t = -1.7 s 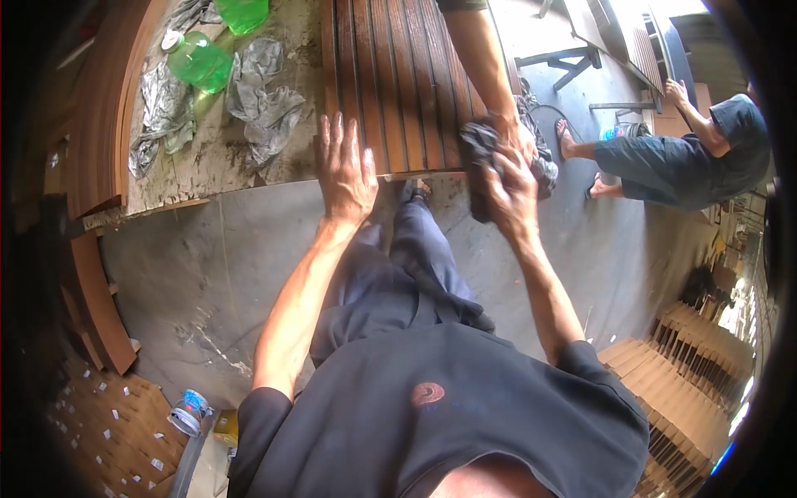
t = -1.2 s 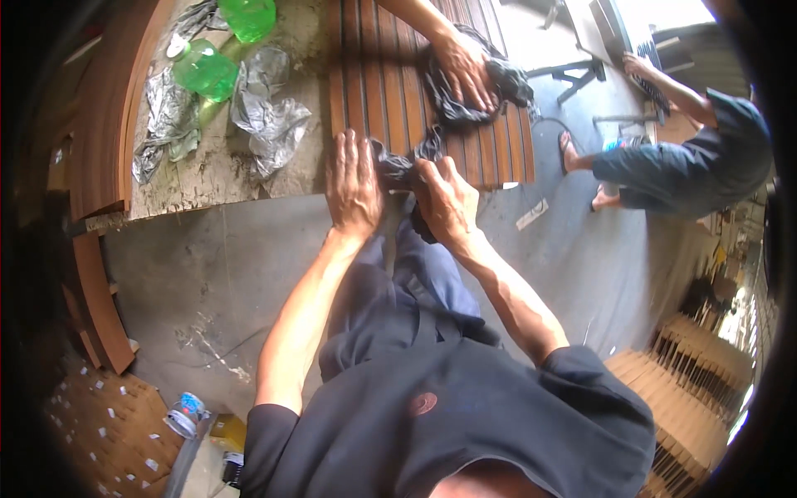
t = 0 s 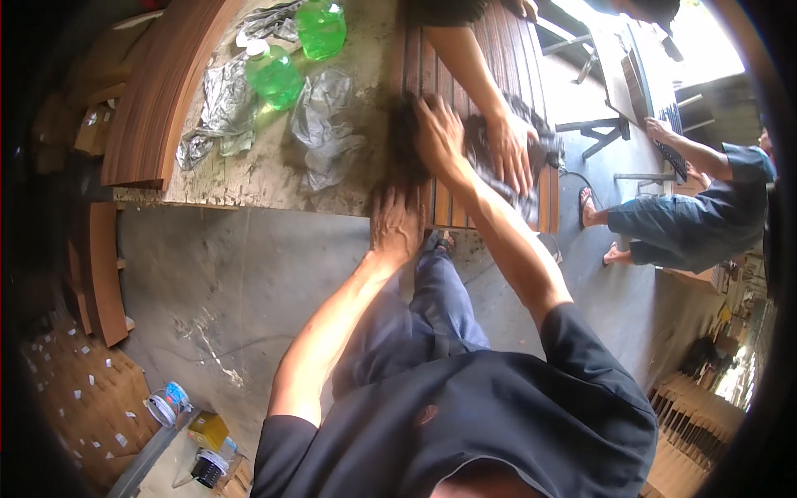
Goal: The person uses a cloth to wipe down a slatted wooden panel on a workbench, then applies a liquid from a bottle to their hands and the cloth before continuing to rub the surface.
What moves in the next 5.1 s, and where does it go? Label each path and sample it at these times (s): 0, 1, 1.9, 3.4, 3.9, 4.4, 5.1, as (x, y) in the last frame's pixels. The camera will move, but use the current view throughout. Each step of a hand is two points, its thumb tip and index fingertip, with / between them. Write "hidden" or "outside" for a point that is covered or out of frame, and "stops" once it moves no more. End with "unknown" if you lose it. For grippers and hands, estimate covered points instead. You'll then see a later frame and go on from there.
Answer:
dark gray cloth: (408, 137) (455, 165) (483, 188) (399, 107) (424, 112) (439, 111) (444, 50)
left hand: (418, 209)/(410, 174) (403, 206)/(399, 174) (400, 211)/(400, 177) (399, 207)/(397, 182) (416, 177)/(407, 151) (425, 176)/(421, 159) (393, 191)/(395, 163)
right hand: (422, 122)/(413, 103) (477, 186)/(493, 151) (493, 210)/(510, 177) (416, 140)/(409, 108) (412, 120)/(409, 107) (442, 119)/(433, 103) (450, 65)/(459, 40)

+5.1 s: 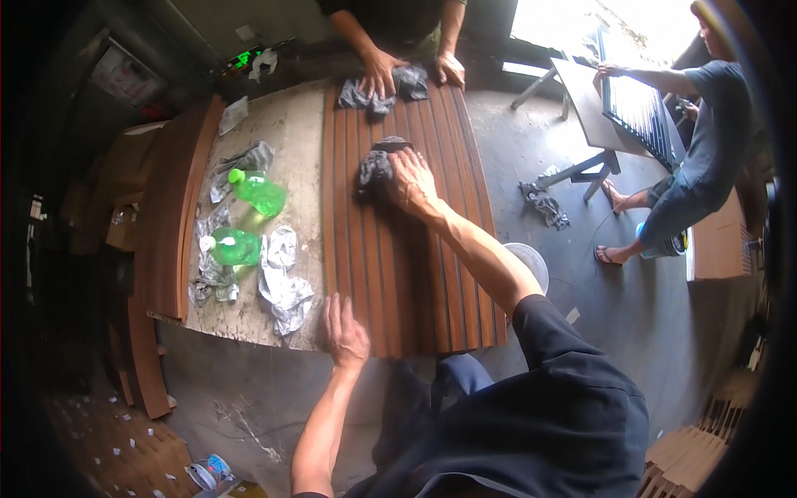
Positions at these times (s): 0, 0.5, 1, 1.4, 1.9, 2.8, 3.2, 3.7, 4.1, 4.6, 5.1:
dark gray cloth: (380, 168) (441, 193) (451, 202) (425, 200) (391, 288) (389, 275) (371, 123) (344, 269) (375, 179) (450, 243) (453, 297)
left hand: (351, 322)/(347, 298) (345, 328)/(341, 304) (345, 324)/(341, 299) (351, 325)/(344, 303) (342, 318)/(337, 297) (351, 322)/(344, 300) (354, 323)/(348, 298) (339, 321)/(328, 305) (345, 310)/(335, 293) (338, 315)/(329, 298) (342, 314)/(335, 295)
right hand: (389, 181)/(392, 152) (452, 205)/(455, 173) (461, 241)/(464, 203) (435, 211)/(439, 180) (406, 325)/(400, 294) (423, 304)/(402, 274) (376, 134)/(383, 106) (372, 295)/(358, 268) (376, 200)/(386, 171) (462, 260)/(468, 230) (459, 327)/(469, 297)

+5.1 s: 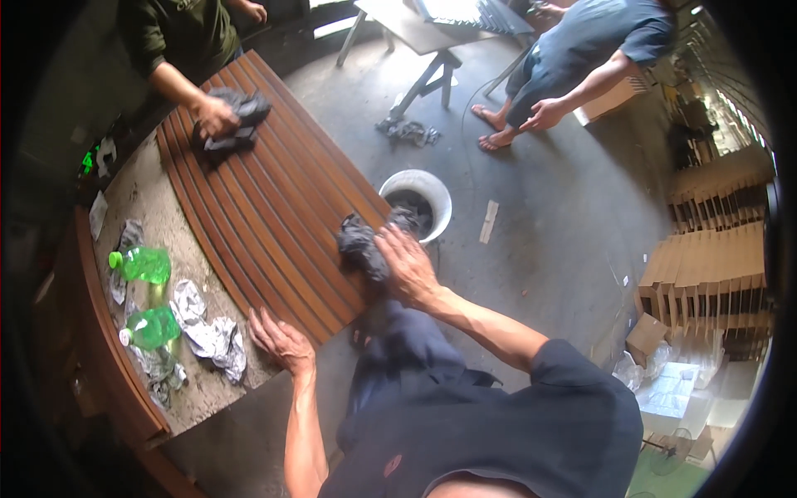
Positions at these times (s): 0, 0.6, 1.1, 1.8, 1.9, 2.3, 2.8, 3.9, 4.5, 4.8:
dark gray cloth: (365, 245) (304, 291) (281, 298) (295, 219) (306, 245) (336, 272) (292, 314) (300, 325) (229, 351) (223, 352)
left hand: (279, 323)/(261, 309) (276, 316)/(256, 306) (278, 327)/(256, 313) (233, 328)/(240, 299) (230, 330)/(237, 297) (251, 338)/(256, 305) (271, 323)/(279, 305) (289, 333)/(276, 316) (264, 399)/(249, 397) (302, 388)/(301, 381)
right hand: (389, 269)/(379, 237) (318, 327)/(303, 297) (304, 338)/(287, 316) (279, 223)/(273, 219) (281, 242)/(276, 234) (295, 302)/(287, 276) (295, 334)/(285, 314) (299, 332)/(290, 314) (280, 381)/(259, 361) (424, 324)/(421, 312)

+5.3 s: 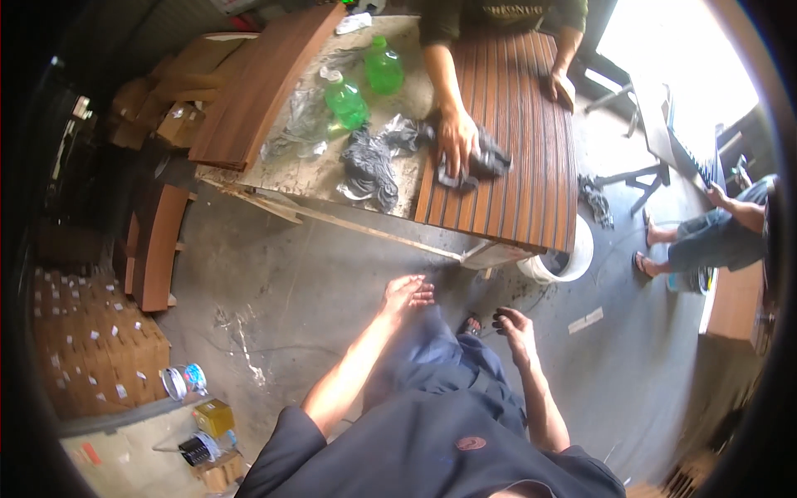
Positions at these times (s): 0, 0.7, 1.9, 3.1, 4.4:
green bottle with white cap: (345, 102) (345, 102) (364, 100) (383, 187) (334, 97)
left hand: (421, 279)/(425, 277) (301, 147)/(315, 135) (378, 116)/(365, 79) (371, 191)/(394, 177) (465, 282)/(481, 295)
right hand: (501, 317)/(498, 309) (388, 123)/(391, 99) (363, 85)/(361, 67) (491, 220)/(474, 188) (462, 292)/(479, 281)

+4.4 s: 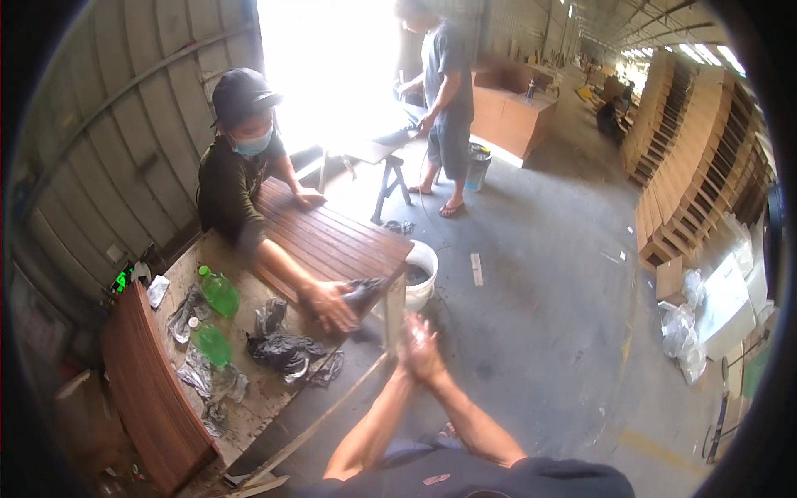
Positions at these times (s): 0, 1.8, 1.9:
left hand: (408, 323)/(422, 319) (491, 188)/(491, 191) (495, 188)/(492, 191)
right hand: (415, 322)/(410, 313) (498, 181)/(494, 189) (497, 182)/(493, 189)

